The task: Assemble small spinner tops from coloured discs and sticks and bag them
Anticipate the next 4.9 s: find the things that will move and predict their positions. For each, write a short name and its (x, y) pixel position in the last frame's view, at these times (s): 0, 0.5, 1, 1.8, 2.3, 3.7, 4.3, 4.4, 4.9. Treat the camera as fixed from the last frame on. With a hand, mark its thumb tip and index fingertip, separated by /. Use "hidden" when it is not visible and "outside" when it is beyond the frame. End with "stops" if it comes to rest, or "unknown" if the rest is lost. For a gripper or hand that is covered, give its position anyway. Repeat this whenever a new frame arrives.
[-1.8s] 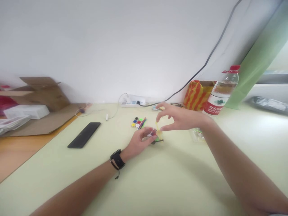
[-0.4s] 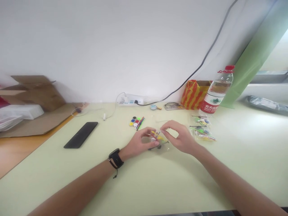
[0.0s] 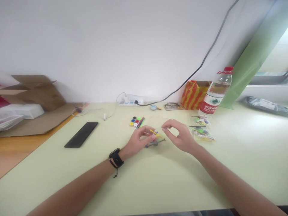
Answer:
left hand: (156, 136)/(157, 133) (146, 131)/(148, 134) (149, 127)/(150, 133) (145, 127)/(147, 125) (150, 129)/(150, 126) (149, 129)/(150, 127) (148, 129)/(149, 127) (147, 128)/(148, 126) (149, 129)/(149, 124)
right hand: (165, 130)/(163, 131) (164, 131)/(162, 132) (162, 127)/(162, 130) (165, 129)/(161, 128) (167, 124)/(165, 131) (165, 128)/(161, 127) (166, 127)/(164, 127) (166, 127)/(164, 124) (164, 128)/(163, 121)

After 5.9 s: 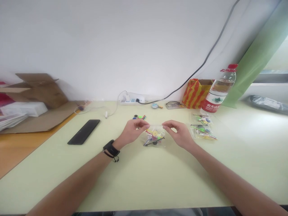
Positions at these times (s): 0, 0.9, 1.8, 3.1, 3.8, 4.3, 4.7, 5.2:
clear bag of spinner tops: (154, 136) (155, 136) (154, 139) (185, 115) stops
left hand: (150, 126)/(150, 128) (151, 129)/(150, 129) (153, 130)/(153, 134) (141, 127)/(144, 117) (138, 126)/(141, 116) (139, 125)/(141, 115) (137, 123)/(141, 115) (138, 124)/(141, 121)
right hand: (164, 127)/(162, 127) (165, 127)/(163, 124) (164, 131)/(167, 136) (177, 125)/(175, 122) (195, 130)/(195, 119) (195, 130)/(191, 120) (197, 131)/(195, 124) (157, 138)/(154, 128)

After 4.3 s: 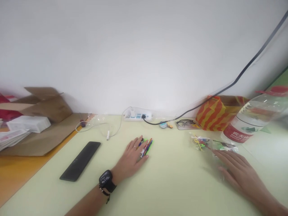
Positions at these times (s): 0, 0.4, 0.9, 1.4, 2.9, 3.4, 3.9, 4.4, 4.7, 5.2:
black disc: hidden hidden hidden (142, 140) (147, 143) (154, 148) (155, 153) (154, 169) (156, 169) (163, 177)
black stick: hidden hidden hidden (161, 158) hidden (169, 152) (167, 153) (170, 152) (171, 151) (171, 163)
red disc: hidden hidden hidden (144, 148) (148, 152) hidden hidden hidden hidden (144, 159)
red stick: (147, 147) (148, 146) (151, 147) (155, 152) (159, 152) (163, 154) stops
green disc: (147, 142) (147, 142) (147, 142) hidden (152, 147) (167, 157) stops
blue disc: hidden hidden hidden (139, 144) hidden (147, 151) stops
blue stick: hidden hidden hidden (158, 153) (164, 147) (171, 140) stops
yellow stick: hidden hidden hidden (154, 149) (160, 154) (168, 150) stops
left hand: (146, 156)/(149, 141) (144, 153)/(149, 142) (145, 154)/(149, 150) (148, 159)/(151, 154) (149, 157)/(151, 149) (147, 156)/(151, 147) (152, 165)/(157, 152) (155, 173)/(158, 171) (157, 175)/(163, 166) (172, 183)/(168, 177)
right hand: (220, 169)/(214, 153) (224, 172)/(221, 162) (170, 183)/(166, 165) (161, 170)/(157, 156) (164, 165)/(163, 149) (168, 159)/(166, 152) (172, 157)/(167, 156) (174, 156)/(171, 156) (174, 156)/(172, 156) (178, 165)/(174, 165)

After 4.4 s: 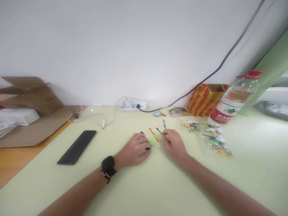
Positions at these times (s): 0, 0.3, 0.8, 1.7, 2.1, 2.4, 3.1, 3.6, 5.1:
black disc: (148, 148) (149, 148) (156, 153) (159, 158) (158, 157) (157, 156) (158, 151) (158, 152) (160, 155)
black stick: (162, 134) (163, 133) (163, 140) (156, 160) (156, 160) (156, 158) (160, 152) (159, 153) (161, 156)
left hand: (149, 152)/(151, 150) (150, 153)/(156, 145) (163, 157)/(160, 153) (164, 162)/(166, 158) (162, 161)/(164, 157) (161, 160)/(163, 157) (158, 154)/(157, 147) (158, 153)/(158, 149) (159, 155)/(160, 156)
right hand: (166, 138)/(163, 138) (166, 136)/(164, 137) (169, 140)/(165, 142) (163, 155)/(162, 150) (164, 154)/(163, 152) (164, 154)/(163, 154) (166, 149)/(166, 148) (170, 150)/(180, 168) (165, 153)/(164, 144)

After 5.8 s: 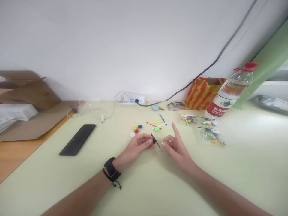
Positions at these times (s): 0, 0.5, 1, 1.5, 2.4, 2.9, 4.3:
black disc: (154, 141) (155, 142) (155, 142) (155, 141) (153, 139) (158, 147) (180, 128)
black stick: (155, 141) (157, 142) (157, 142) (157, 142) (155, 140) (159, 149) (180, 127)
red disc: (137, 131) (137, 131) (137, 131) (137, 131) (137, 131) (137, 131) (157, 139)
left hand: (153, 140)/(154, 140) (155, 142)/(156, 141) (154, 142)/(156, 141) (154, 141)/(155, 140) (152, 138)/(155, 140) (157, 148)/(157, 145) (154, 154)/(160, 142)
right hand: (164, 142)/(166, 126) (162, 144)/(166, 146) (162, 147)/(162, 133) (164, 142)/(171, 153) (164, 142)/(165, 144) (159, 150)/(163, 156) (178, 132)/(176, 130)

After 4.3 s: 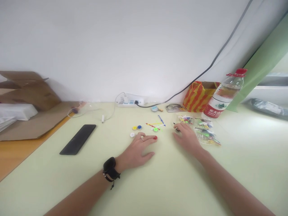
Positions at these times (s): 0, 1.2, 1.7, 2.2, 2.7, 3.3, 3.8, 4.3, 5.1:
red stick: (153, 126) (159, 128) (158, 129) (160, 128) (160, 129) (160, 128) (158, 129) (159, 129) (161, 128)
right hand: (175, 133)/(174, 131) (164, 142)/(159, 132) (165, 143)/(162, 136) (166, 144)/(164, 136) (164, 146)/(163, 135) (164, 145)/(162, 135) (164, 146)/(161, 136) stops

